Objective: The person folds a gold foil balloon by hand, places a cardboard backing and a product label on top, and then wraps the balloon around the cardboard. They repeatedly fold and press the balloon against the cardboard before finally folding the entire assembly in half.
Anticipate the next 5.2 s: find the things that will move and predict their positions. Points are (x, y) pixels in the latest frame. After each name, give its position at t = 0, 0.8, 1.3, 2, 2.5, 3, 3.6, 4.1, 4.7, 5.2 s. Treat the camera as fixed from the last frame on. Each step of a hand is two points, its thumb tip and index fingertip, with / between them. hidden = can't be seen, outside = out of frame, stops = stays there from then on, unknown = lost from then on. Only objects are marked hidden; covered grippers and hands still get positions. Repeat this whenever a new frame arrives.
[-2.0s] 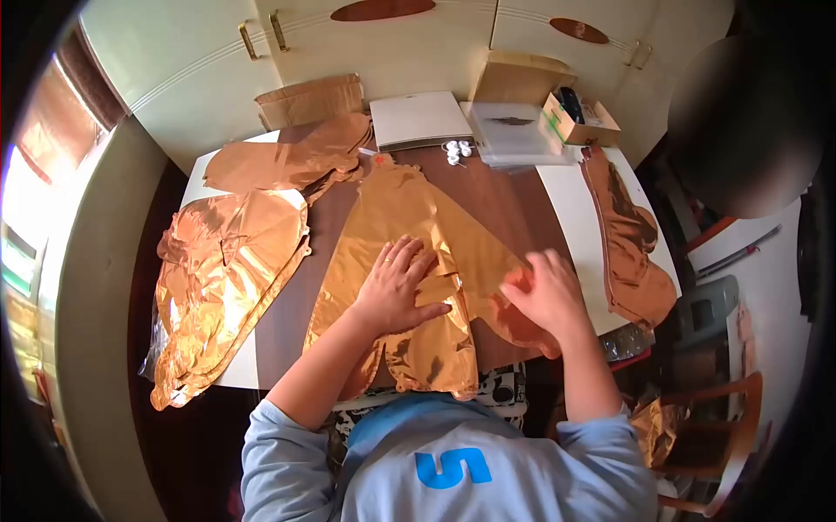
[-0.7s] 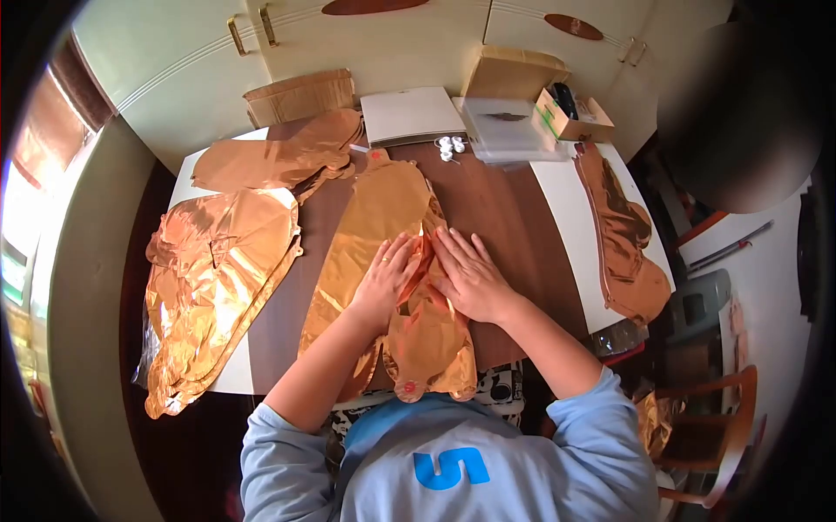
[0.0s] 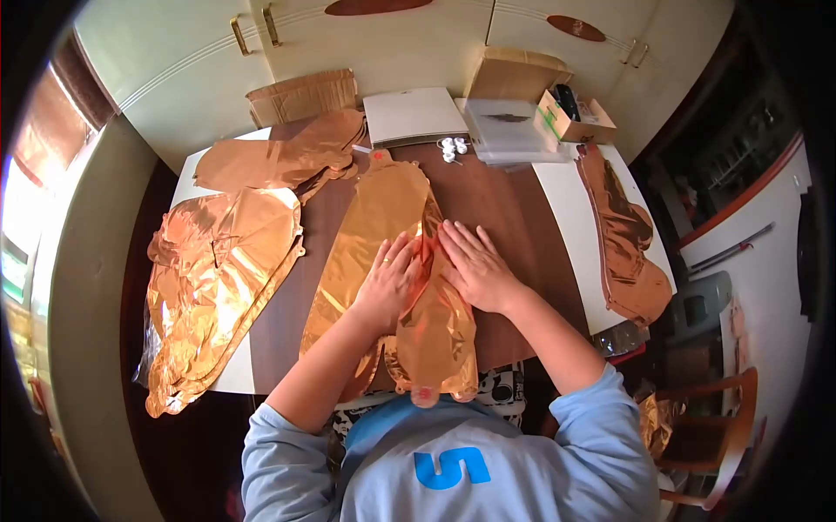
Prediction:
gold foil balloon: (398, 268) (402, 272) (405, 283) (412, 276) (408, 269) (392, 284) (412, 276) (414, 271) (413, 267) (402, 262)
left hand: (413, 306)/(417, 248) (407, 290)/(414, 242) (440, 226)/(442, 206) (449, 235)/(439, 195) (410, 165)/(397, 146) (325, 398)/(340, 406) (448, 386)/(450, 360) (413, 340)/(393, 284) (384, 311)/(384, 270) (360, 268)/(354, 234)
right hand: (445, 270)/(445, 230) (433, 281)/(437, 235) (431, 282)/(436, 236) (446, 325)/(451, 274) (446, 327)/(450, 277) (451, 331)/(451, 280) (464, 325)/(444, 287) (470, 325)/(447, 284) (400, 361)/(389, 331) (402, 333)/(388, 294)

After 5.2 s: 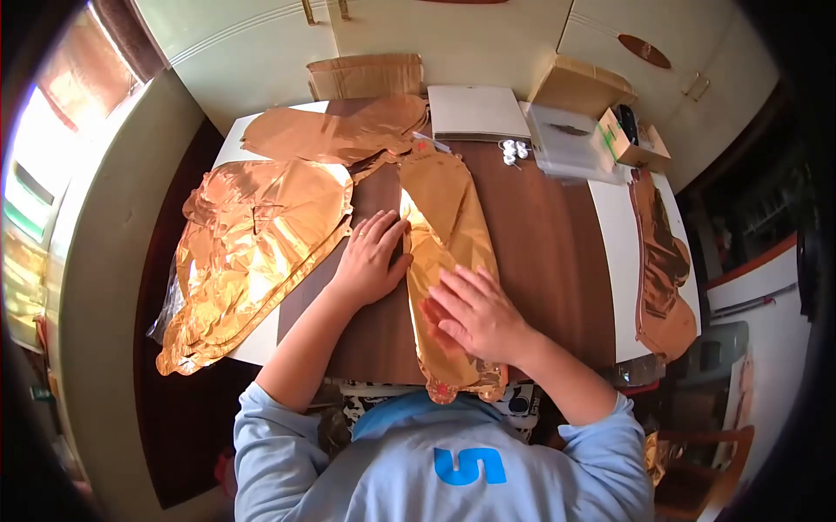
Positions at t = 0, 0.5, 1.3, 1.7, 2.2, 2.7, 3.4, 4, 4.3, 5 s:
gold foil balloon: (452, 258) (475, 266) (476, 267) (472, 265) (473, 273) (479, 275) (482, 274) (487, 273) (488, 270) (486, 257)
left hand: (407, 257)/(406, 222) (435, 276)/(436, 239) (433, 273)/(431, 237) (424, 216)/(418, 185) (466, 313)/(453, 257) (466, 313)/(457, 256) (469, 314)/(462, 256) (467, 266)/(454, 215) (484, 310)/(472, 250) (486, 316)/(489, 268)
right hand: (440, 330)/(434, 289) (465, 346)/(459, 307) (444, 353)/(438, 318) (447, 357)/(439, 318) (498, 325)/(495, 284) (493, 344)/(496, 296) (493, 362)/(491, 308) (467, 407)/(460, 354) (503, 334)/(510, 277) (477, 133)/(481, 104)

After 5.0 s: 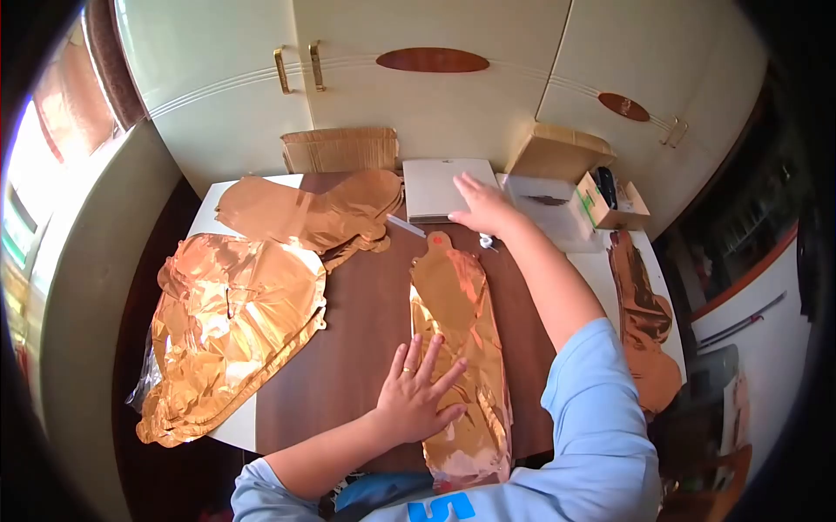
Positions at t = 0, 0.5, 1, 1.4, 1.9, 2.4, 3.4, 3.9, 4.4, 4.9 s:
gold foil balloon: (462, 350) (459, 348) (460, 353) (460, 347) (462, 362) (465, 433) (469, 471) (459, 401) (462, 390) (472, 409)
FALL printed cardboard backing card: (444, 187) (448, 185) (446, 188) (446, 186) (482, 177) (479, 376) (475, 413) (470, 414) (475, 420) (498, 365)
left hand: (463, 407)/(465, 361) (465, 407)/(465, 361) (464, 409)/(461, 356) (464, 405)/(453, 349) (459, 401)/(448, 347) (417, 447)/(411, 441) (411, 475)/(432, 454) (426, 452)/(414, 448) (459, 476)/(485, 441) (455, 467)/(484, 447)
right hand: (453, 215)/(457, 182) (462, 216)/(458, 213) (450, 219)/(456, 212) (444, 218)/(447, 198) (487, 159)/(490, 158) (510, 389)/(496, 390) (505, 461)/(500, 456) (506, 426)/(521, 399) (525, 407)/(534, 379) (554, 320)/(558, 320)

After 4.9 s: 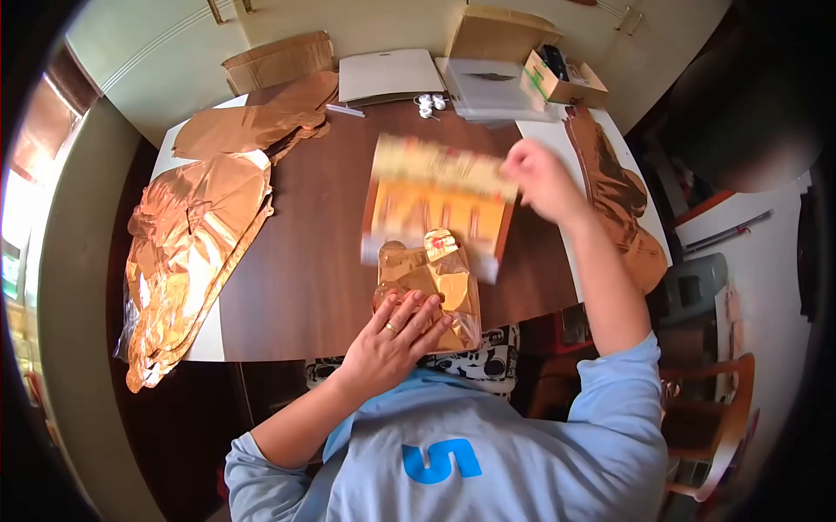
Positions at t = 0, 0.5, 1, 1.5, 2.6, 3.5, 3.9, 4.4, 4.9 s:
gold foil balloon: (427, 274) (424, 322) (429, 315) (429, 263) (428, 265) (440, 276) (441, 273) (442, 271) (421, 266)
FALL printed cardboard backing card: (438, 209) (447, 242) (440, 233) (512, 200) stops
left hand: (421, 346)/(447, 317) (419, 359)/(439, 342) (397, 375)/(405, 350) (396, 353)/(404, 324) (401, 353)/(405, 320) (403, 355)/(406, 320) (389, 366)/(383, 317) (389, 361)/(394, 335) (377, 355)/(373, 351)
right hand: (499, 168)/(505, 169) (521, 211)/(525, 211) (511, 198)/(513, 201) (513, 281)/(516, 273) (476, 324)/(476, 316) (468, 360)/(473, 354) (474, 346)/(473, 347) (487, 339)/(485, 341) (477, 330)/(474, 332)

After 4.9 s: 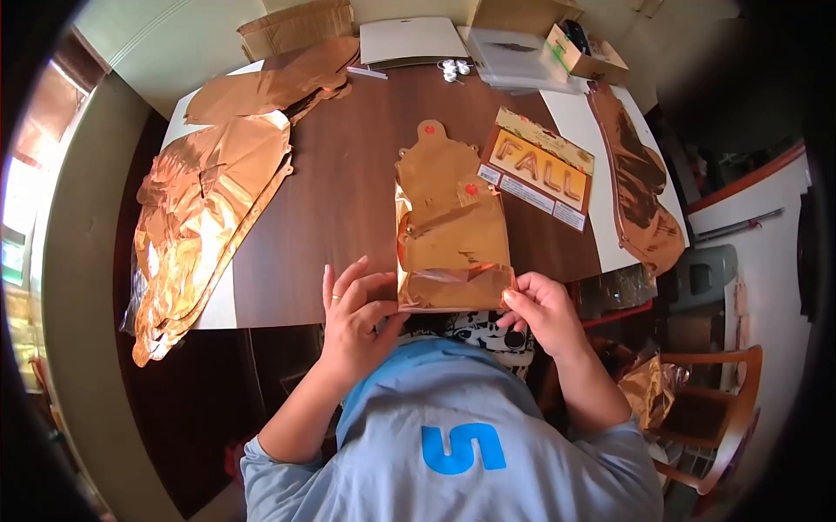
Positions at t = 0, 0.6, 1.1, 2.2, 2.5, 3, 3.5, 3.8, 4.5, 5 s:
gold foil balloon: (449, 224) (446, 227) (443, 222) (455, 214) (460, 213) (462, 212) (464, 207) (475, 222) (458, 210) (457, 206)
left hand: (401, 318)/(397, 313) (398, 317)/(398, 316) (411, 326)/(421, 310) (431, 324)/(454, 294) (426, 335)/(446, 295) (415, 335)/(435, 299) (497, 317)/(522, 269) (492, 225)/(510, 191) (437, 318)/(437, 288) (434, 318)/(437, 286)
right hand: (506, 292)/(502, 295) (499, 294)/(506, 303) (500, 286)/(508, 297) (471, 323)/(460, 287) (471, 324)/(458, 285) (469, 322)/(444, 287) (466, 325)/(450, 291) (471, 325)/(445, 289) (475, 325)/(473, 275) (483, 319)/(473, 279)

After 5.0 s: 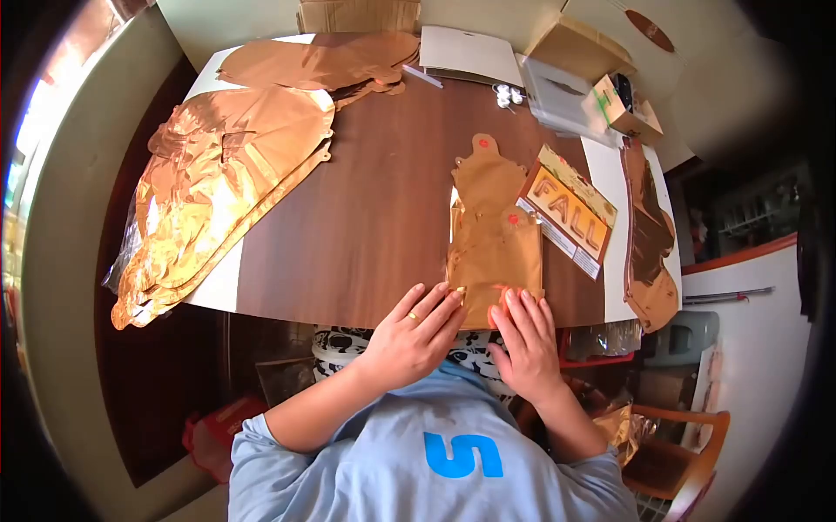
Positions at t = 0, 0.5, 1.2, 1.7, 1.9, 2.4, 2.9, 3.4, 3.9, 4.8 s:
gold foil balloon: (494, 235) (545, 257) (496, 277) (482, 281) (479, 272) (450, 227) (457, 223) (472, 245) stops
FALL printed cardboard backing card: (570, 209) (570, 209) (570, 209) (570, 209) (570, 209) (535, 232) (646, 286) (532, 303) stops
left hand: (450, 340)/(462, 310) (430, 365)/(446, 352) (478, 369)/(451, 310) (447, 354)/(430, 296) (442, 336)/(425, 278) (395, 270)/(363, 212) (404, 262)/(374, 204) (435, 303)/(417, 240) (435, 299)/(411, 240) (449, 304)/(423, 246)
right hand: (492, 348)/(495, 309) (561, 321)/(562, 311) (526, 341)/(511, 322) (536, 341)/(523, 342) (531, 334)/(521, 345) (519, 307)/(531, 258) (631, 334)/(635, 325) (526, 345)/(513, 350) (533, 289)/(521, 290) (526, 267)/(516, 268)

